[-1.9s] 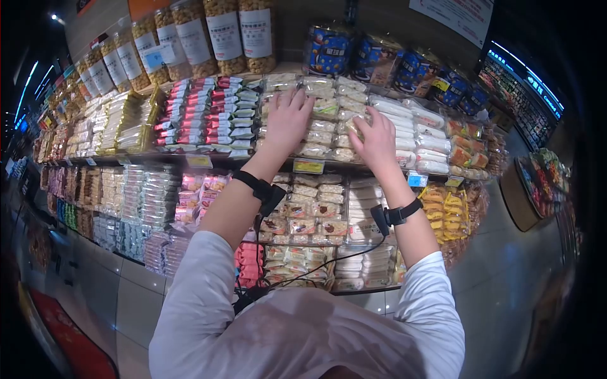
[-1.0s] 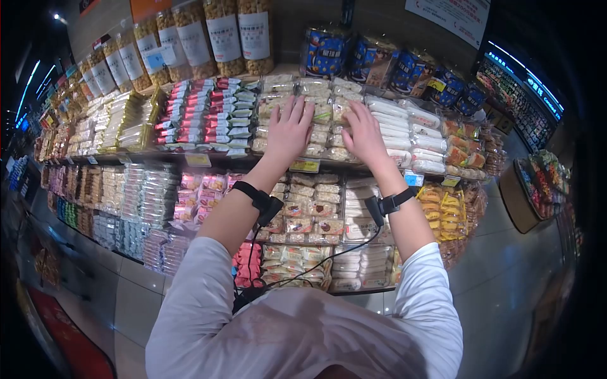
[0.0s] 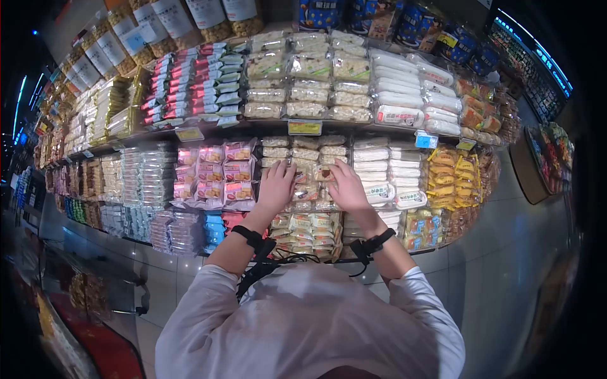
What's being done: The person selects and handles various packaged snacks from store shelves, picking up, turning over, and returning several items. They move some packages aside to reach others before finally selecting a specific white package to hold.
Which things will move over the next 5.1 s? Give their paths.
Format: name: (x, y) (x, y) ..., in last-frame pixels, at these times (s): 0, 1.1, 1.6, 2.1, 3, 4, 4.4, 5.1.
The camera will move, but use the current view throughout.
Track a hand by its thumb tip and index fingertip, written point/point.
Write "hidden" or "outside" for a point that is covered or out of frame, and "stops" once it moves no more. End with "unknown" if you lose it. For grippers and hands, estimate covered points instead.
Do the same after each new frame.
left hand: (295, 182)/(295, 166) (303, 183)/(305, 166) (304, 182)/(309, 168) (322, 187)/(318, 164) (273, 189)/(273, 177) (289, 197)/(286, 176) (333, 202)/(340, 186) (381, 200)/(388, 182)
right hand: (331, 183)/(332, 166) (339, 182)/(337, 165) (337, 182)/(338, 167) (334, 185)/(338, 175) (335, 201)/(337, 193) (313, 224)/(311, 217) (370, 219)/(370, 216) (414, 196)/(408, 213)

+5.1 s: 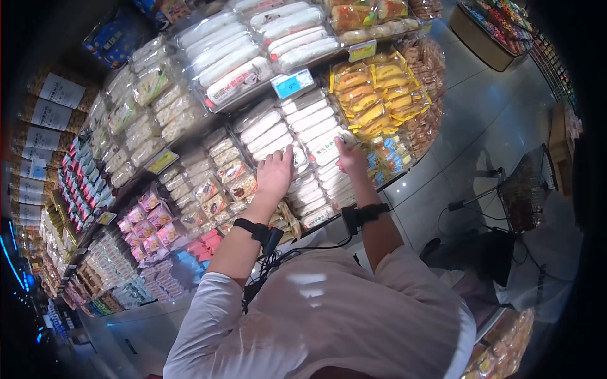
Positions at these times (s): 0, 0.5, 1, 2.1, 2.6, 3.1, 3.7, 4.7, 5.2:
white wrapped snack pack with red print: (265, 0) (265, 0) (265, 0) (265, 0) (265, 0) (265, 0) (265, 0) (265, 0) (251, 2)
left hand: (291, 169)/(289, 147) (290, 172)/(288, 152) (297, 205)/(291, 181) (318, 180)/(303, 157) (336, 201)/(330, 199) (326, 215)/(320, 219) (340, 196)/(333, 190) (323, 31)/(301, 6) (323, 36)/(302, 17)
right hand: (334, 141)/(340, 161) (338, 137)/(337, 150) (334, 145)/(344, 145) (350, 172)/(343, 159) (404, 170)/(402, 171) (440, 231)/(435, 231) (424, 234)/(421, 235) (379, 66)/(369, 55) outside

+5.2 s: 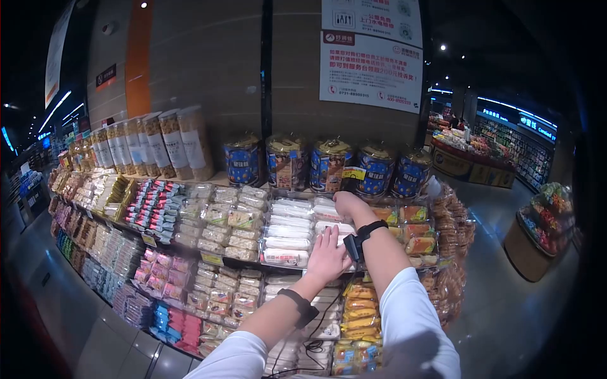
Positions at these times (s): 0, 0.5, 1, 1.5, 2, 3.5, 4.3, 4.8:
white wrapped snack pack with red print: (327, 208) (328, 207) (324, 198) (336, 180) (355, 165) (325, 205) (326, 207) (328, 217)
white wrapped snack pack: hidden hidden hidden (323, 206) (307, 174) (298, 198) (297, 205) (326, 202)
left hand: (350, 257)/(345, 239) (335, 236)/(331, 229) (323, 227)/(326, 210) (333, 219)/(332, 205) (301, 187)/(297, 178) (287, 214)/(283, 201) (284, 219)/(280, 207) (302, 204)/(301, 189)
right hand: (340, 207)/(333, 200) (339, 206)/(336, 204) (337, 201)/(339, 201) (345, 189)/(348, 186) (361, 177)/(362, 175) (326, 205)/(318, 195) (332, 203)/(324, 197) (342, 210)/(340, 199)

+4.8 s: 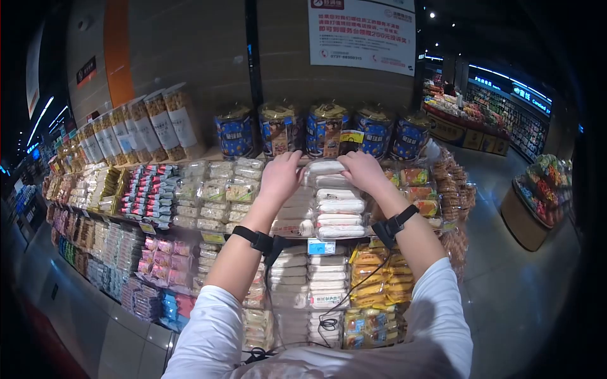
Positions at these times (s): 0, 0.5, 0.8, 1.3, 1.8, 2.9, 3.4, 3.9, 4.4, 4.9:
left hand: (302, 170)/(300, 155) (281, 180)/(282, 174) (279, 180)/(280, 177) (301, 181)/(297, 170) (310, 187)/(302, 167) (369, 240)/(360, 211) (298, 326)/(289, 310) (273, 363)/(271, 362) (297, 349)/(293, 345) (299, 352)/(295, 348)
right hand: (343, 174)/(341, 164) (341, 183)/(339, 173) (343, 179)/(335, 169) (324, 186)/(330, 172) (320, 197)/(327, 175) (424, 307)/(422, 305) (379, 349)/(377, 351) (320, 365)/(314, 358) (321, 352)/(322, 343) (322, 344)/(318, 337)

